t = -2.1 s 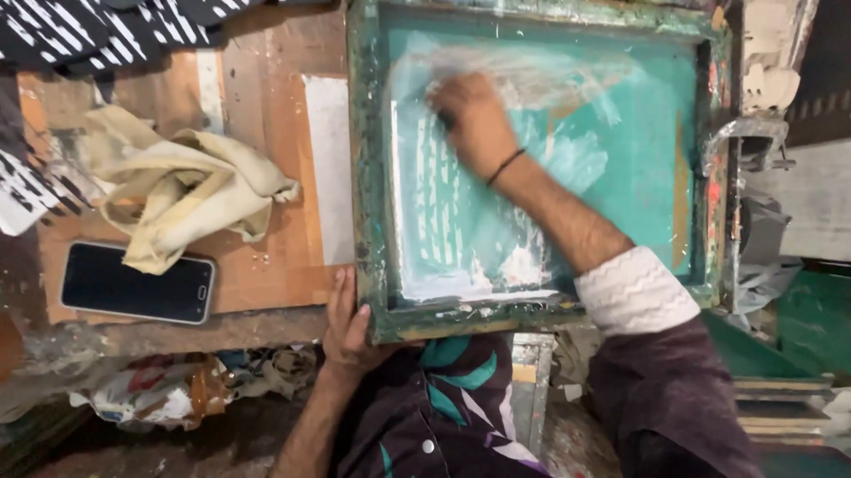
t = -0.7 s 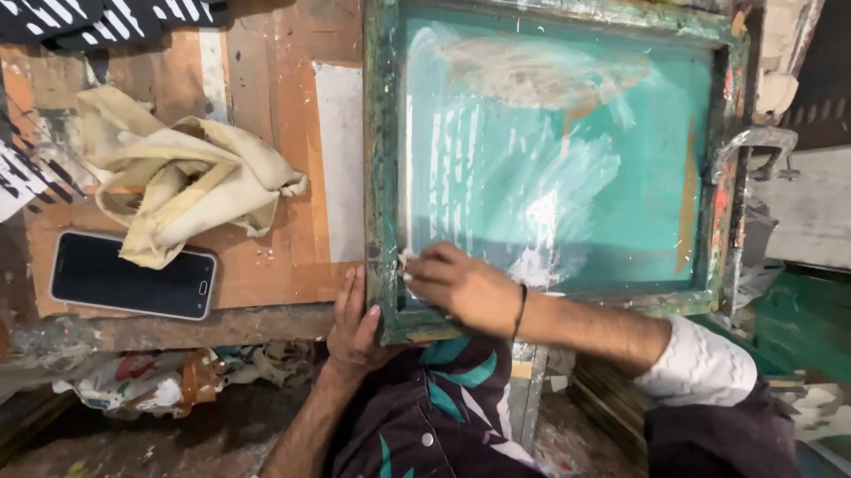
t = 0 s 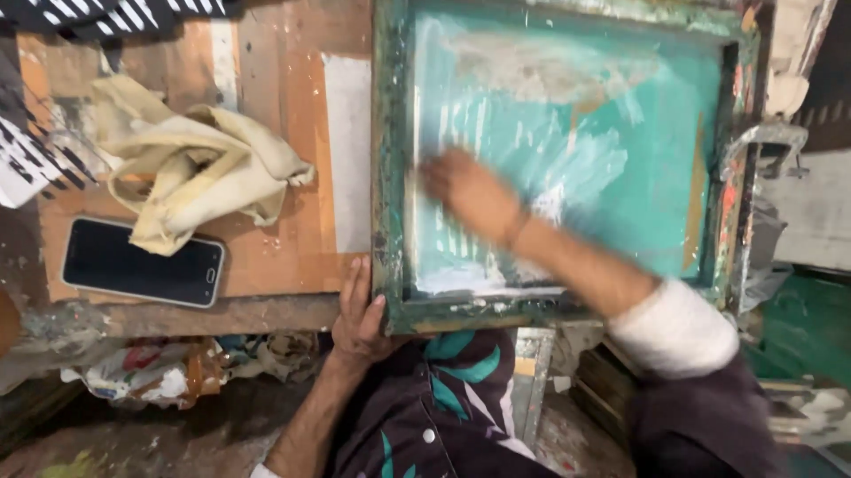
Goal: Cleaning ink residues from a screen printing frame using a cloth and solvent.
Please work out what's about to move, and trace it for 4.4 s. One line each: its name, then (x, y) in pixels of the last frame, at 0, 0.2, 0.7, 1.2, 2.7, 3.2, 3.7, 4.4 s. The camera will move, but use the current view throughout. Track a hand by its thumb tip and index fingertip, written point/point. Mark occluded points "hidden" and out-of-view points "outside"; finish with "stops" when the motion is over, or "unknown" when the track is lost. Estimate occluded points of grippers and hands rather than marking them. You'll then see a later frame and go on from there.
green screen printing frame: (558, 159) (566, 163) (562, 161) (562, 158) (551, 176) (555, 165) (556, 167) (551, 159)
small wad of rag: (423, 173) (416, 61) (420, 142) hidden (405, 273) (411, 232) (410, 163) (490, 69)
right hand: (433, 186)/(413, 174) (437, 83)/(415, 65) (436, 154)/(416, 143) (432, 270)/(410, 257) (434, 277)/(411, 268) (437, 267)/(414, 260) (427, 189)/(406, 180) (494, 103)/(480, 92)

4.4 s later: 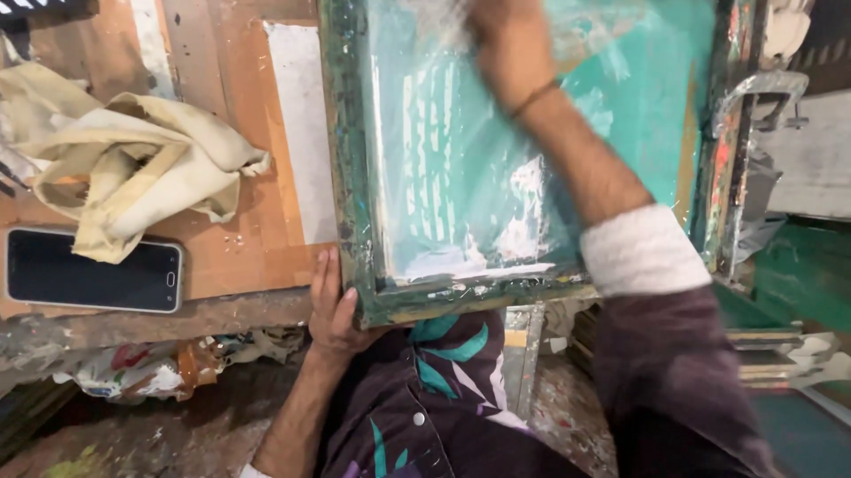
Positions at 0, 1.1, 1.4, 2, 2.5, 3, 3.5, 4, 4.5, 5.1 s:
green screen printing frame: (535, 122) (535, 125) (537, 143) (541, 179) (530, 172) (517, 146) (486, 110) (504, 106) (523, 144) (517, 133)
small wad of rag: (465, 20) (398, 209) (380, 261) (433, 206) (487, 153) (529, 126) (483, 195) (491, 198) (468, 231) (461, 217)
roll of brown tape: outside outside outside outside outside outside outside outside outside (309, 171)
left hand: (415, 321)/(353, 288) (395, 311)/(349, 283) (395, 309)/(346, 287) (412, 318)/(348, 287) (413, 321)/(350, 288) (406, 316)/(350, 290) (399, 323)/(340, 264) outside (84, 309)/(48, 306) (320, 238)/(312, 203)

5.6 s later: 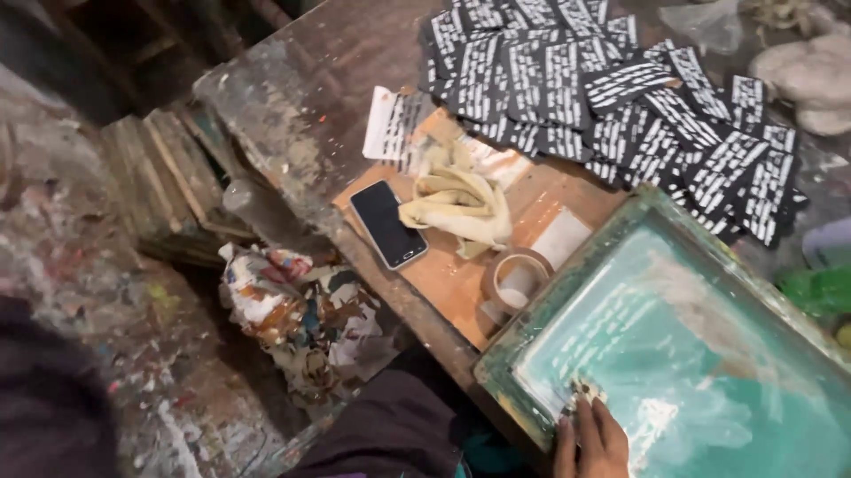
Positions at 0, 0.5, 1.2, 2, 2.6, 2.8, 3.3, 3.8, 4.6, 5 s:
green screen printing frame: (678, 365) (678, 365) (688, 386) (701, 385) (701, 388) (699, 386) (689, 377) (677, 378) (662, 392) (659, 388)
small wad of rag: (585, 393) (594, 407) (661, 352) (617, 262) (606, 270) (531, 344) (567, 303) (583, 284) (576, 296) (572, 435)
right hand: (561, 425)/(583, 402) (605, 451)/(590, 416) (636, 378)/(638, 360) (607, 281)/(609, 267) (605, 287)/(603, 263) (545, 364)/(539, 341) (571, 325)/(564, 305) (580, 308)/(574, 292) (568, 317)/(563, 298) (587, 477)/(569, 451)

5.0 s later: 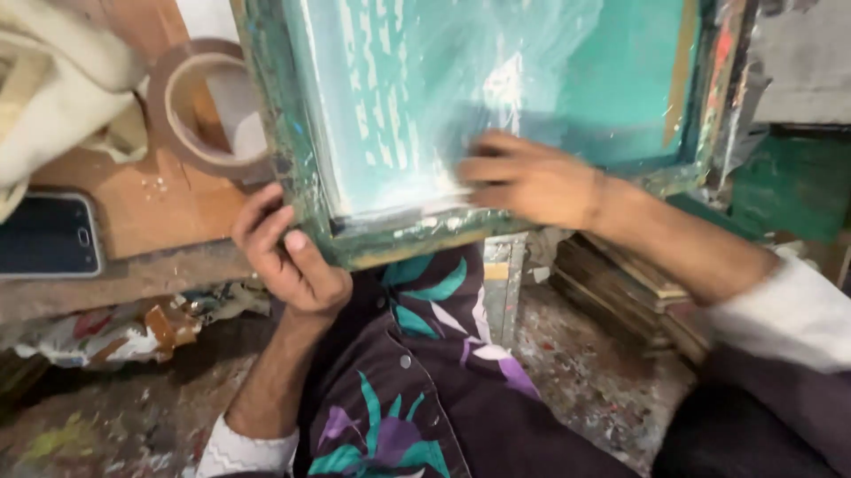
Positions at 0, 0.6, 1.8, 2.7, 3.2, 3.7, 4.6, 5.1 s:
green screen printing frame: (492, 60) (494, 47) (492, 36) outside (494, 33) (466, 55) (518, 24) (518, 24)
small wad of rag: (459, 179) (432, 125) outside (444, 0) outside (420, 99) (619, 187) (661, 110)
left hand: (295, 235)/(282, 210) (303, 235)/(293, 214) (298, 233)/(295, 217) (305, 230)/(302, 210) (305, 236)/(303, 216) (288, 222)/(261, 203) outside outside
right hand: (498, 199)/(467, 198) (462, 115)/(443, 105) outside (481, 16)/(452, 2) outside (463, 107)/(439, 84) (626, 212)/(632, 196) (646, 132)/(664, 104)

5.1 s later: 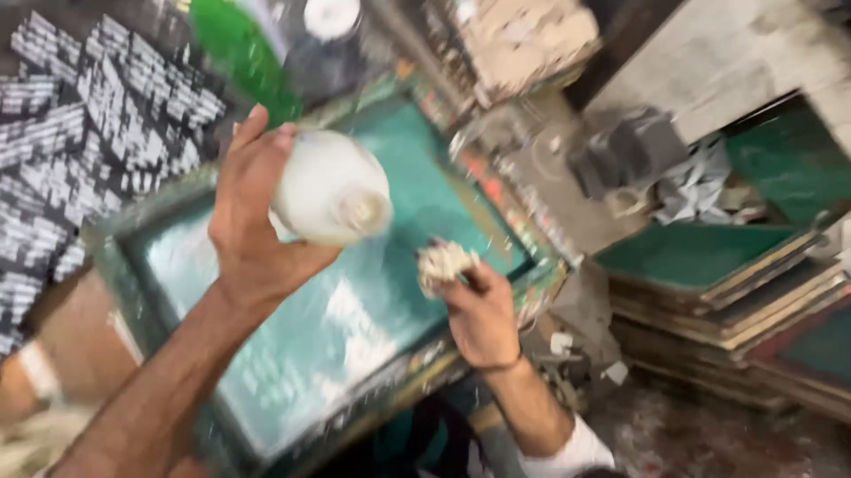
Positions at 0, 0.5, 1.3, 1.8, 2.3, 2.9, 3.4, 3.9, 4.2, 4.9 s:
green screen printing frame: (332, 279) (332, 279) (332, 279) (332, 279) (332, 279) (350, 251) (346, 253) (345, 262) stops
small wad of rag: (443, 266) (298, 341) (317, 310) (352, 324) (314, 281) (272, 235) (256, 292) (349, 244) (329, 248) (343, 259)
clear bottle of yellowish solvent: (330, 189) (119, 354) (246, 283) hidden hidden hidden hidden hidden hidden hidden
left hand: (345, 207)/(271, 137) (142, 392)/(160, 352) (195, 340)/(209, 257) unknown
right hand: (443, 284)/(443, 261) (304, 347)/(292, 320) (349, 318)/(326, 292) (399, 370)/(366, 335) (328, 246)/(311, 229) (306, 265)/(279, 261) (284, 323)/(252, 316) (378, 252)/(349, 247) (362, 251)/(334, 253) (374, 211)/(366, 207)

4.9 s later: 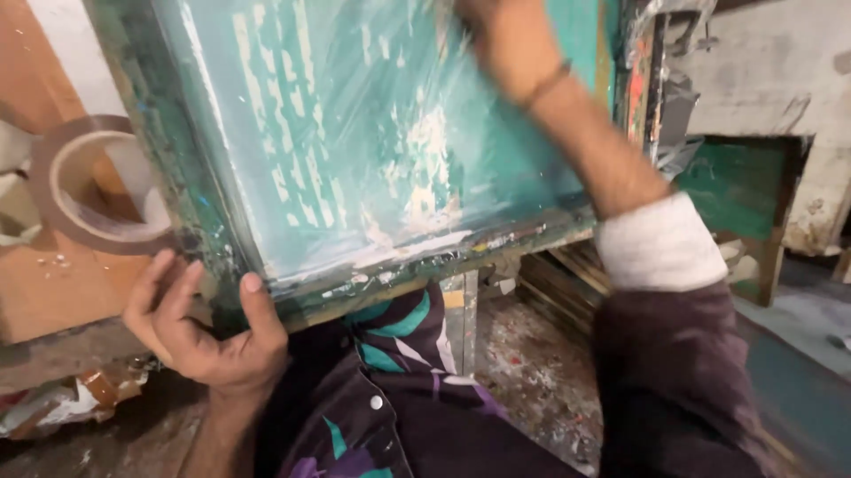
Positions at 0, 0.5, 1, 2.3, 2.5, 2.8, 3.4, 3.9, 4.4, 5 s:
green screen printing frame: (392, 86) (392, 80) (397, 76) (395, 81) (403, 67) (409, 70) (407, 80) (395, 106) (401, 113) (401, 110)
small wad of rag: (413, 80) (420, 98) (443, 5) (403, 19) (329, 52) (242, 92) outside (474, 107) (530, 207) (401, 205)
left hand: (247, 281)/(195, 270) (239, 284)/(186, 270) (252, 286)/(199, 269) (249, 286)/(199, 271) (243, 290)/(197, 275) (245, 292)/(197, 279) (249, 285)/(201, 271) (246, 292)/(199, 278) (230, 292)/(181, 278) (235, 294)/(187, 285)
right hand: (467, 33)/(459, 21) (451, 120)/(421, 109) (478, 31)/(450, 1) (442, 82)/(406, 40) outside (297, 139)/(246, 113) outside (493, 122)/(470, 119) (560, 210)/(539, 211) (426, 168)/(412, 168)

